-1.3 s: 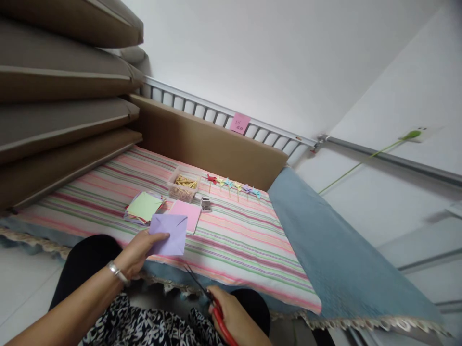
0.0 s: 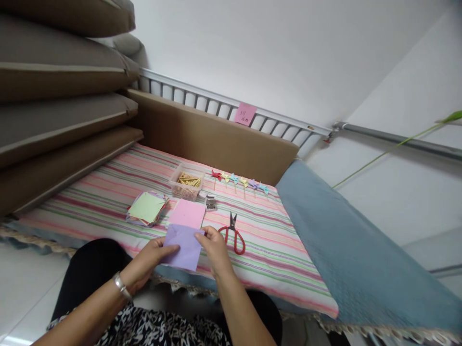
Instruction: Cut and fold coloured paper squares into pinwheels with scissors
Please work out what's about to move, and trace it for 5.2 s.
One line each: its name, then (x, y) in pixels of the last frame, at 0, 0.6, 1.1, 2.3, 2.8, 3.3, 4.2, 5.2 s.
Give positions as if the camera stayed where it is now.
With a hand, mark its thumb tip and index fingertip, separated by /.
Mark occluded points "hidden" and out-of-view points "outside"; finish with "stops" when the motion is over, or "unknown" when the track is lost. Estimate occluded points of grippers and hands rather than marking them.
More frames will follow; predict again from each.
purple paper square: (183, 247) (174, 258) (180, 259) (177, 257) (180, 256) (180, 260) (184, 267) (193, 261)
left hand: (181, 246)/(186, 242) (166, 244)/(179, 245) (182, 255)/(186, 257) (179, 252)/(181, 253) (182, 257)/(183, 259) (183, 263)/(183, 264) (183, 268)/(184, 267) (188, 266)/(193, 261)
right hand: (197, 233)/(197, 234) (189, 280)/(179, 279) (188, 286)/(182, 283) (194, 271)/(185, 268) (186, 274)/(185, 276) (186, 266)/(184, 269) (190, 264)/(193, 239) (196, 258)/(199, 240)

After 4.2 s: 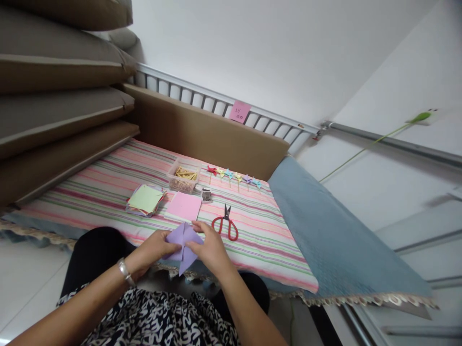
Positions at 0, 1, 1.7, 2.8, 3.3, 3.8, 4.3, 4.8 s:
purple paper square: (183, 246) (191, 241) (187, 240) (181, 237) (182, 238) (183, 238) (181, 241) (181, 243)
left hand: (183, 247)/(183, 247) (187, 244)/(191, 240) (186, 244)/(190, 238) (182, 234)/(185, 231) (182, 239)/(184, 237) (186, 242)/(186, 241) stops
right hand: (188, 244)/(191, 223) (194, 238)/(197, 225) (190, 238)/(193, 225) (199, 255)/(190, 247) (192, 256)/(186, 254) (188, 249)/(187, 250) stops

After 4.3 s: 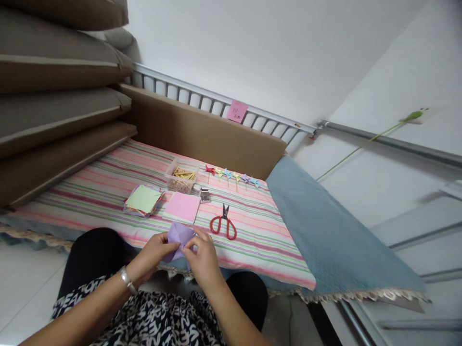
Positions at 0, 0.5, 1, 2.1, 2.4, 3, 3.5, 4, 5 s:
purple paper square: (179, 240) (179, 242) (183, 252) (191, 256) (192, 245) (186, 246) (186, 247) (180, 241) (183, 247)
left hand: (182, 244)/(182, 243) (183, 245)/(184, 243) (182, 256)/(185, 255) (189, 257)/(193, 253) (185, 240)/(189, 236) (186, 244)/(188, 242) (186, 246)/(187, 244) (181, 238)/(179, 238) (183, 246)/(186, 244)
right hand: (184, 250)/(184, 249) (185, 249)/(185, 248) (189, 251)/(195, 220) (191, 256)/(189, 236) (194, 244)/(197, 229) (191, 244)/(193, 229) (191, 246)/(194, 227) (201, 253)/(199, 234) (192, 253)/(188, 253)

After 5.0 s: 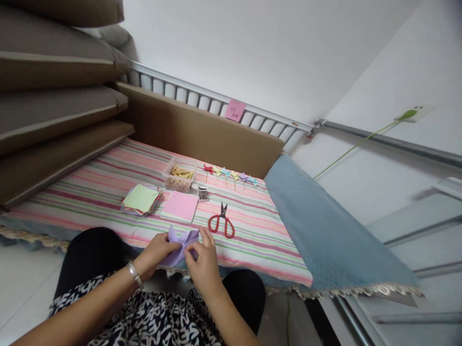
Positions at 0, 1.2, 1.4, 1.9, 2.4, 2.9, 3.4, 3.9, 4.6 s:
purple paper square: (180, 246) (179, 244) (180, 246) (180, 250) (179, 252) (183, 261) (184, 265) (189, 247) (180, 246)
left hand: (181, 245)/(184, 243) (179, 243)/(178, 242) (180, 247)/(182, 244) (182, 250)/(184, 247) (186, 251)/(187, 248) (181, 260)/(185, 260) (180, 263)/(185, 258) (190, 249)/(192, 247) (180, 242)/(180, 242)
right hand: (190, 251)/(186, 251) (191, 259)/(184, 258) (188, 252)/(185, 252) (188, 252)/(185, 253) (189, 252)/(186, 252) (192, 257)/(190, 229) (188, 264)/(183, 240) (193, 245)/(199, 230) (187, 254)/(192, 233)

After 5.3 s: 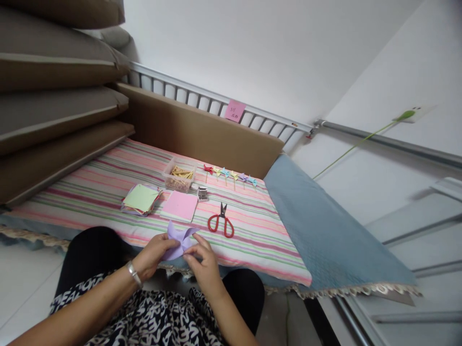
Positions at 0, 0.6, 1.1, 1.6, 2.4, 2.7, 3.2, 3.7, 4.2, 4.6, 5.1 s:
purple paper square: (180, 242) (181, 246) (180, 250) (179, 243) (169, 210) (183, 199) (181, 206) (178, 201) (175, 194) stops
small metal pin: hidden hidden hidden hidden hidden hidden hidden hidden (201, 192) (183, 194) (176, 198)
left hand: (181, 243)/(180, 243) (184, 249)/(185, 247) (186, 250)/(186, 250) (181, 242)/(183, 243) (172, 210)/(172, 213) (183, 196)/(184, 198) (182, 204)/(183, 208) unknown
right hand: (187, 256)/(185, 254) (187, 251)/(186, 254) (188, 252)/(186, 254) (190, 243)/(191, 240) (192, 227)/(189, 226) (205, 206)/(202, 206) (205, 195)/(204, 197) (205, 195)/(203, 197) (203, 193)/(199, 193) (186, 194)/(184, 194) (179, 199)/(177, 199)

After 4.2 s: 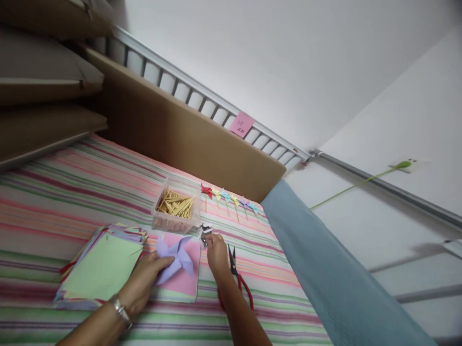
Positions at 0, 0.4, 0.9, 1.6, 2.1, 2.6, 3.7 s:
small metal pin: (207, 236) (191, 258) (177, 265) (178, 265) (178, 265) (179, 264) hidden
right hand: (212, 239)/(205, 238) (196, 260)/(191, 258) (181, 267)/(178, 266) (183, 268)/(180, 271) (183, 268)/(180, 272) (184, 266)/(181, 271) (187, 264)/(185, 269)

